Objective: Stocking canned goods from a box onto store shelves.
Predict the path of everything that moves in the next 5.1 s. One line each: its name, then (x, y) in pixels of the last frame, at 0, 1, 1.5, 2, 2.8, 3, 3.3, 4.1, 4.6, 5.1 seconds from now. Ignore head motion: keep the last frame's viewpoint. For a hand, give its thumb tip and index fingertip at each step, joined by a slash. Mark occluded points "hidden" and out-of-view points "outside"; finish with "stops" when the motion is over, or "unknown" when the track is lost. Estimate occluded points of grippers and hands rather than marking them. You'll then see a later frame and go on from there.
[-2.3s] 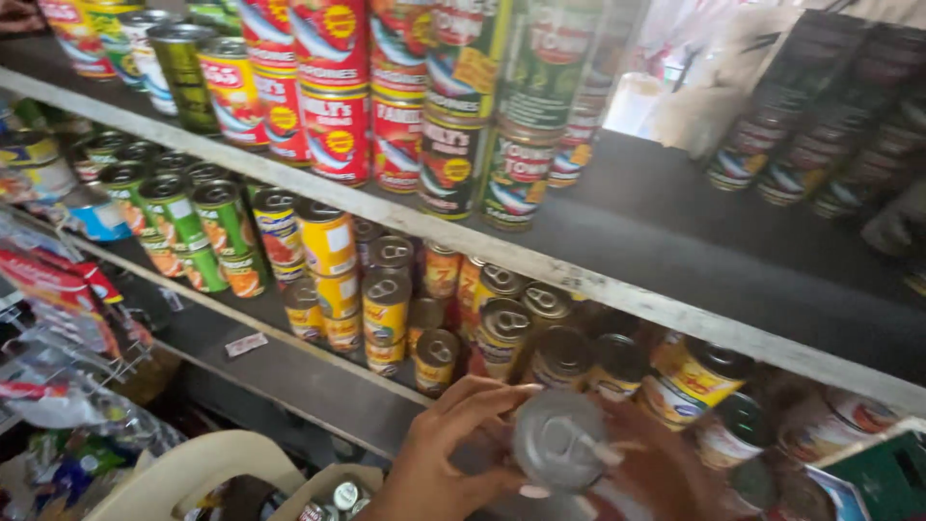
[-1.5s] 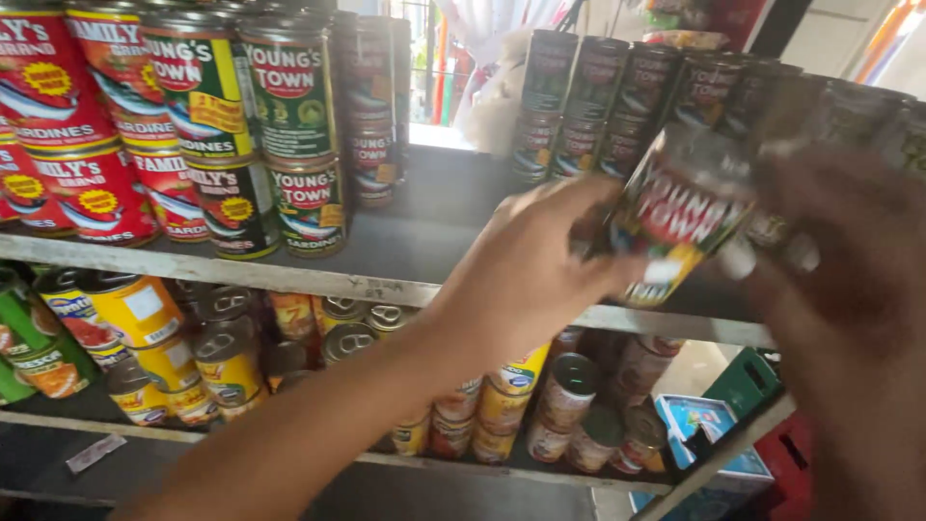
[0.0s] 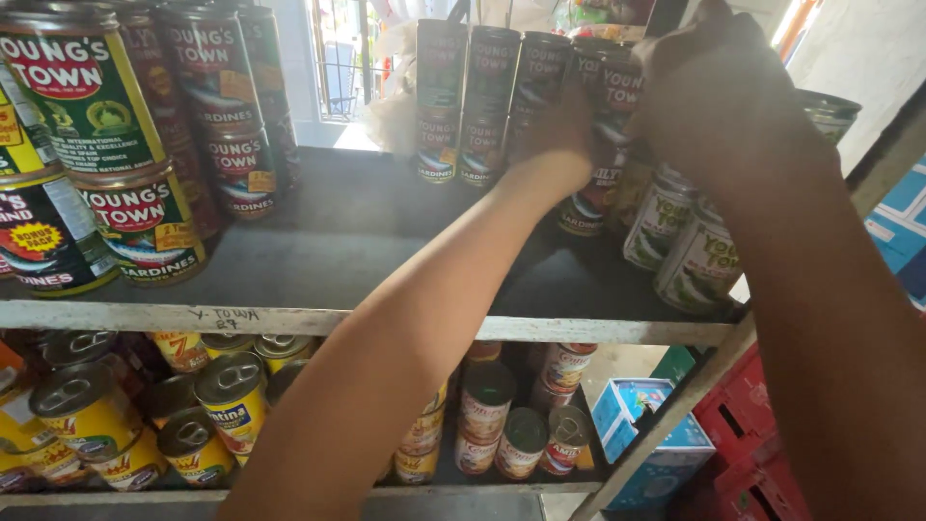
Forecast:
left hand: (605, 146)/(572, 83) (569, 162)/(535, 56) outside outside outside outside outside outside outside outside
right hand: (626, 136)/(639, 71) (659, 322)/(615, 262) outside outside outside outside outside outside outside outside

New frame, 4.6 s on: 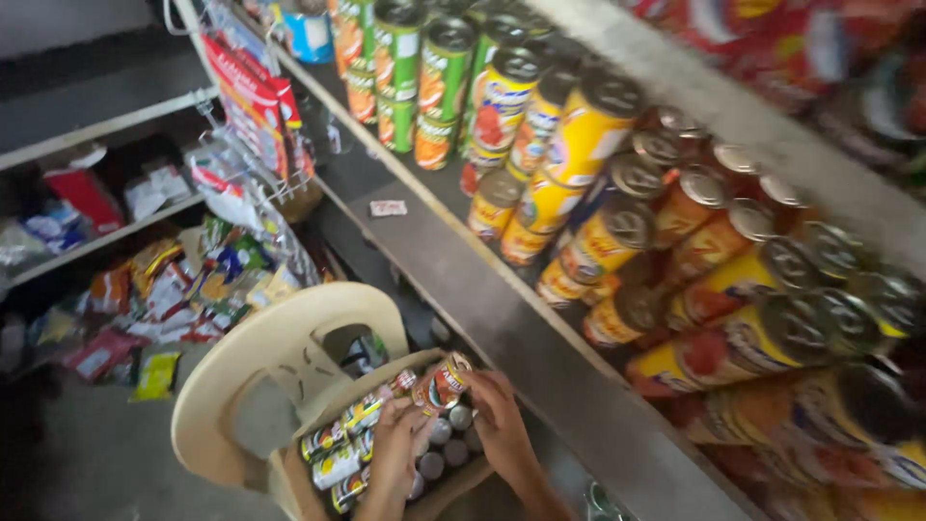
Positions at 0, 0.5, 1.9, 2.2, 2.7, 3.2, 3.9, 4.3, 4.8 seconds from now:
red Family's Brand sardine can: (441, 385) (604, 338) outside outside outside outside stops
black Family's Brand sardine can: (350, 491) hidden hidden hidden hidden hidden hidden hidden (383, 480)
left hand: (419, 407)/(419, 399) (576, 382)/(552, 357) outside outside outside outside (404, 431)/(400, 404) (371, 471)/(361, 448) (384, 497)/(370, 492)
right hand: (483, 419)/(461, 375) (675, 441)/(673, 378) outside outside outside outside (494, 421)/(486, 408) (465, 438)/(450, 428) (465, 497)/(446, 465)

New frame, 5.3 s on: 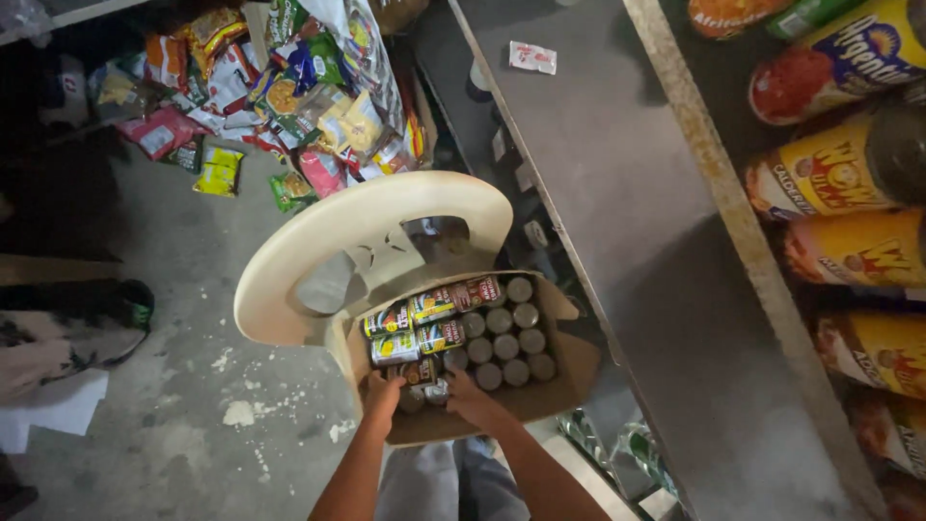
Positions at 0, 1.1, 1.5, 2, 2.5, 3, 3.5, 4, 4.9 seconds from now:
black Family's Brand sardine can: (411, 373) (508, 322) (721, 394) outside hidden hidden hidden hidden hidden
left hand: (404, 376)/(382, 367) (482, 362)/(479, 369) (712, 484)/(701, 410) unknown
right hand: (446, 406)/(445, 363) (533, 359)/(554, 316) (791, 508)/(874, 466) outside unknown

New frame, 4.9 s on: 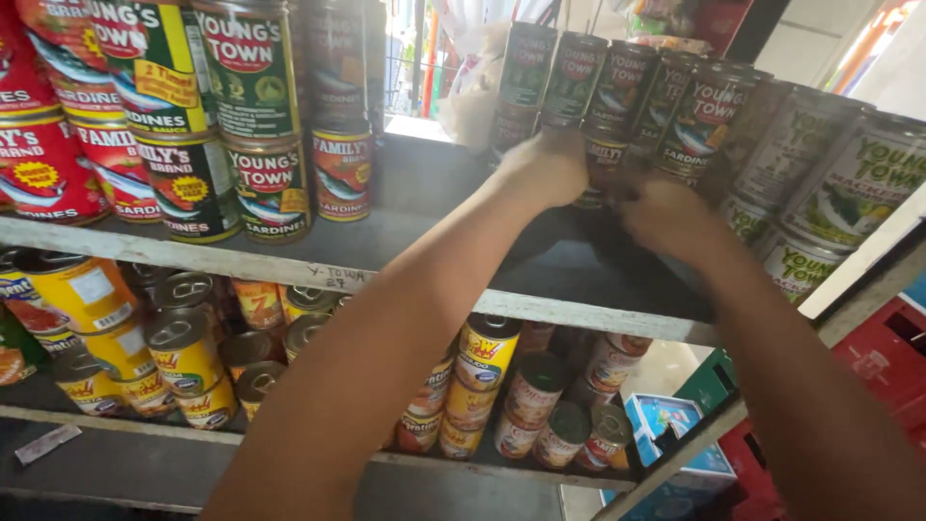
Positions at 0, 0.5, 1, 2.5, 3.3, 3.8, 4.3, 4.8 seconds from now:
black Family's Brand sardine can: (602, 168) (617, 193) stops
left hand: (576, 168)/(578, 158) (394, 373)/(393, 311) outside outside outside outside outside outside
right hand: (618, 204)/(594, 174) (527, 452)/(491, 414) unknown

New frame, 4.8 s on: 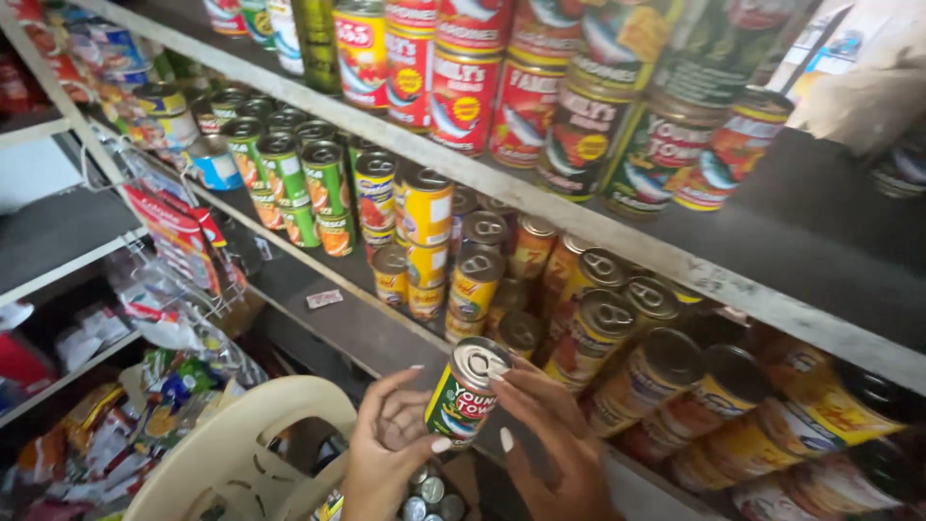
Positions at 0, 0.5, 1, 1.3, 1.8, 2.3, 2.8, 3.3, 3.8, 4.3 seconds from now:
green Young's Town sardine can: (467, 391) (669, 392) outside outside outside outside outside outside outside hidden
left hand: (443, 440)/(417, 381) (626, 458)/(615, 366) outside outside outside outside outside outside outside (459, 469)/(443, 439)
right hand: (520, 441)/(503, 387) (721, 454)/(761, 364) outside outside outside outside outside outside outside (706, 457)/(696, 445)

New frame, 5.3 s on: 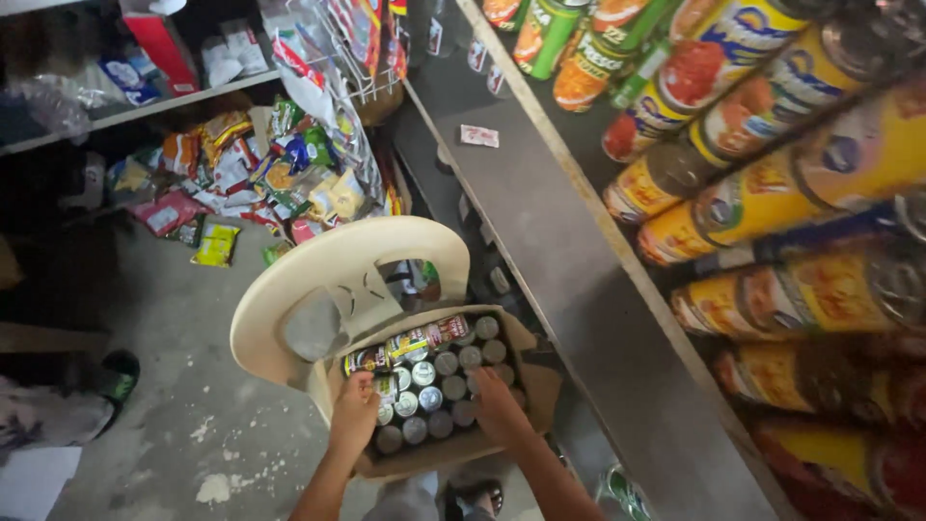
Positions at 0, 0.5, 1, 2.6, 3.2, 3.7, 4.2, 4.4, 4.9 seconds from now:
dark red Young's Town sardine can: (449, 330) (447, 324) (442, 329) (528, 401) outside hidden hidden outside outside
left hand: (379, 390)/(372, 373) (422, 331)/(428, 330) (419, 322)/(413, 319) (510, 464)/(515, 435) outside unknown
right hand: (476, 399)/(470, 367) (471, 357)/(461, 327) (465, 357)/(454, 339) (515, 441)/(521, 424) outside unknown

